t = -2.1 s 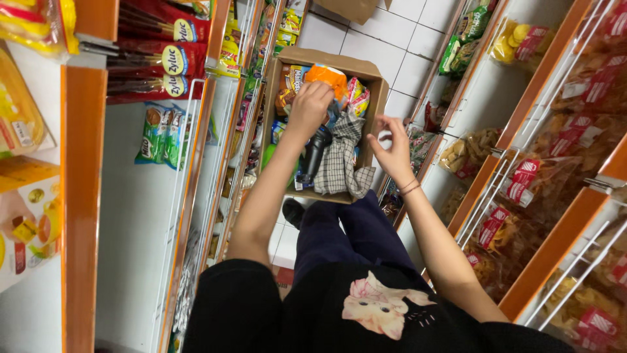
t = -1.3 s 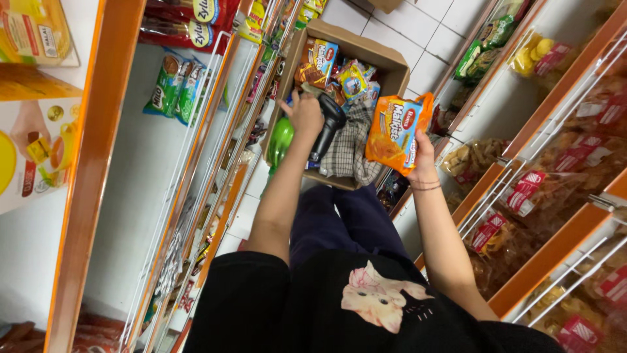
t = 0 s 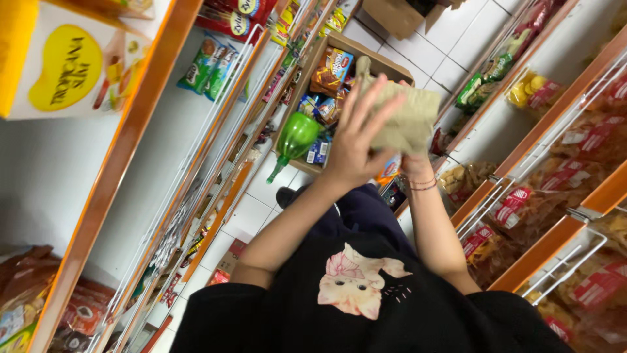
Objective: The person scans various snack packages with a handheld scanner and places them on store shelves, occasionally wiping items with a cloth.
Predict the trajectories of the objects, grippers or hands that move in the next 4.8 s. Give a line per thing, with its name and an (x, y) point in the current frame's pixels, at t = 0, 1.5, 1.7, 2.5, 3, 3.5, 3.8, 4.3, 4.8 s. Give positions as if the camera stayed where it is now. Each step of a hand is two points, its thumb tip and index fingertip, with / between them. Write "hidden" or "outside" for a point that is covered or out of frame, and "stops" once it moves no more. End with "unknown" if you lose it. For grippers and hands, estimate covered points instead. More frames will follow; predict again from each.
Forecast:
orange Malkist cracker pack: (390, 167) (367, 125) (407, 94) (351, 117) (391, 96) (378, 147) (421, 108) (423, 136) (419, 140)
olive green cloth: (404, 113) (308, 84) (350, 170) (284, 92) (330, 136) (363, 114) (337, 141) (318, 105) (318, 105)
checkered cloth: (349, 160) (349, 160) (349, 160) (349, 160) (349, 160) (349, 160) (349, 160) (349, 160) (342, 142)
left hand: (400, 145)/(397, 99) (329, 121)/(334, 94) (325, 193)/(339, 145) (338, 137)/(325, 96) (315, 150)/(323, 137) (353, 154)/(368, 129) (329, 152)/(339, 134) (348, 153)/(348, 119) (332, 154)/(349, 134)
right hand: (408, 128)/(400, 94) (361, 135)/(375, 91) (404, 127)/(402, 85) (373, 145)/(362, 103) (410, 116)/(390, 88) (398, 116)/(378, 92) (450, 111)/(431, 88) (443, 137)/(432, 120) (437, 141)/(425, 126)

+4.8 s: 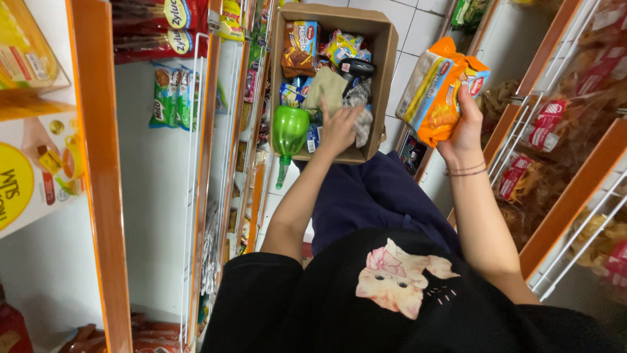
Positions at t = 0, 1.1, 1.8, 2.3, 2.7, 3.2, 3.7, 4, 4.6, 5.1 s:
orange Malkist cracker pack: (443, 91) (414, 66) (381, 81) (370, 91) (360, 139) (399, 47) (381, 120) (415, 93) (398, 96) (411, 104)
checkered cloth: (359, 113) (347, 200) (352, 179) (333, 158) (298, 110) (377, 167) (320, 57) (360, 109) (353, 129) (353, 129)
black handheld barcode scanner: (357, 69) (357, 69) (357, 69) (357, 69) (357, 69) (357, 69) (357, 69) (357, 69) (357, 69) (343, 86)
left hand: (351, 128)/(363, 102) (363, 191)/(347, 145) (362, 168)/(336, 138) (349, 151)/(316, 103) (309, 121)/(306, 93) (388, 167)/(392, 135) (321, 60)/(319, 54) (360, 118)/(341, 101) (366, 106)/(362, 75) (342, 95)/(320, 82)
right hand: (465, 87)/(447, 72) (439, 61)/(410, 48) (414, 79)/(374, 67) (400, 115)/(392, 60) (384, 123)/(348, 105) (428, 57)/(392, 37) (383, 129)/(378, 78) (404, 112)/(441, 52) (423, 103)/(456, 61) (423, 112)/(430, 94)

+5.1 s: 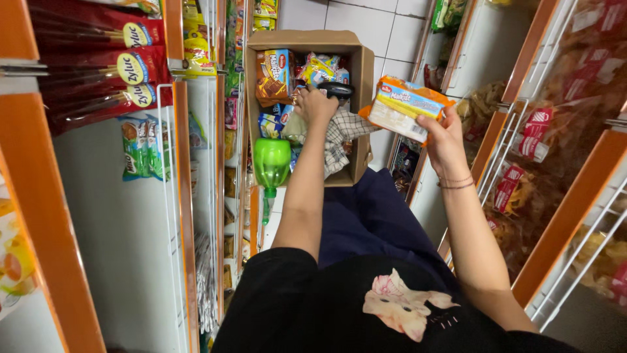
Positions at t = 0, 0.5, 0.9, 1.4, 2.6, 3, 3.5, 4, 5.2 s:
orange Malkist cracker pack: (407, 110) (407, 117) (410, 111) (363, 103) (412, 113) (376, 131) (200, 299) outside outside
black handheld barcode scanner: (334, 91) (337, 93) (280, 136) outside (322, 106) hidden hidden hidden (302, 147)
left hand: (334, 99)/(311, 87) (344, 105)/(317, 90) (320, 130)/(299, 113) (378, 309)/(352, 282) (343, 126)/(313, 97) (335, 161)/(318, 130) (232, 322)/(130, 287) outside outside
right hand: (420, 118)/(427, 97) (421, 127)/(427, 106) (440, 127)/(430, 90) (415, 126)/(410, 73) (404, 140)/(459, 97) (355, 170)/(412, 126) (270, 345)/(255, 283) outside outside

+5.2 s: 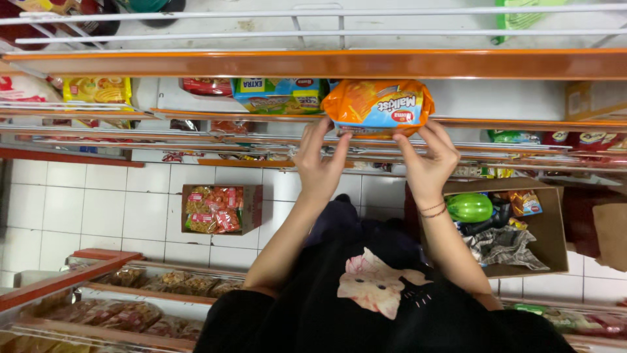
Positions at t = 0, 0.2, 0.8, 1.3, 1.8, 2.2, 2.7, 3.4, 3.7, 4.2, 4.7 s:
orange Malkist cracker pack: (378, 106) (377, 101) (376, 98) (376, 95) (369, 95) (357, 96) stops
brown Malkist cracker pack: (524, 203) (524, 203) (524, 203) (524, 203) (524, 203) (524, 203) (524, 203) (524, 203) (517, 192) (521, 202) (583, 225)
left hand: (347, 135)/(331, 118) (347, 122)/(330, 105) (345, 111)/(333, 92) (324, 108)/(322, 95) (308, 101)/(306, 93) (383, 135)/(382, 126) (514, 194)/(526, 187) (516, 208)/(516, 195) (508, 210)/(506, 194) (509, 203)/(503, 203) (576, 226)/(581, 223)
right hand: (395, 136)/(409, 123) (397, 126)/(412, 116) (399, 112)/(416, 105) (398, 109)/(431, 92) (388, 108)/(414, 90) (417, 121)/(448, 104) (547, 196)/(572, 190) (556, 245)/(563, 242) (545, 243)/(552, 241) (535, 239)/(541, 236) (612, 251)/(572, 230)

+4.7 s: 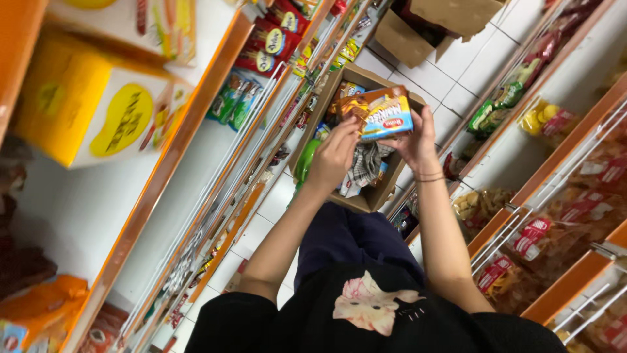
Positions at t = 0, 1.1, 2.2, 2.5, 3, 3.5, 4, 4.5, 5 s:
brown Malkist cracker pack: (376, 114) (130, 279) (20, 267) (22, 267) (27, 265) (27, 264) (41, 267) stops
yellow pouch with red-and-white edge: (378, 107) (378, 107) (378, 107) (378, 107) (378, 107) (378, 107) (378, 107) (378, 107) (367, 115)
left hand: (356, 137)/(356, 131) (142, 314)/(45, 305) (92, 286)/(17, 293) (99, 286)/(27, 288) (105, 284)/(50, 287) (116, 270)/(48, 279) (210, 225)/(180, 210) (340, 152)/(338, 138) (361, 116)/(358, 106)
right hand: (426, 108)/(396, 105) (200, 249)/(178, 191) (85, 221)/(71, 214) (85, 222)/(85, 223) (93, 219)/(89, 218) (94, 224)/(94, 224) (208, 173)/(204, 166) (391, 139)/(395, 134) (395, 142)/(397, 137)

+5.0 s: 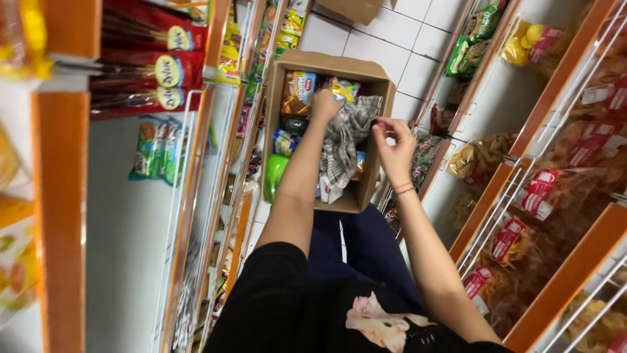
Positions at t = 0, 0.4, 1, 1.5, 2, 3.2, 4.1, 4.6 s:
yellow pouch with red-and-white edge: (343, 90) (345, 93) (344, 136) (224, 270) outside outside outside outside
left hand: (336, 92)/(330, 81) (339, 93)/(334, 87) (334, 140)/(331, 135) (215, 302)/(178, 268) outside outside outside outside
right hand: (376, 127)/(378, 120) (371, 126)/(374, 120) (336, 156)/(346, 114) (239, 280)/(232, 247) outside outside outside unknown

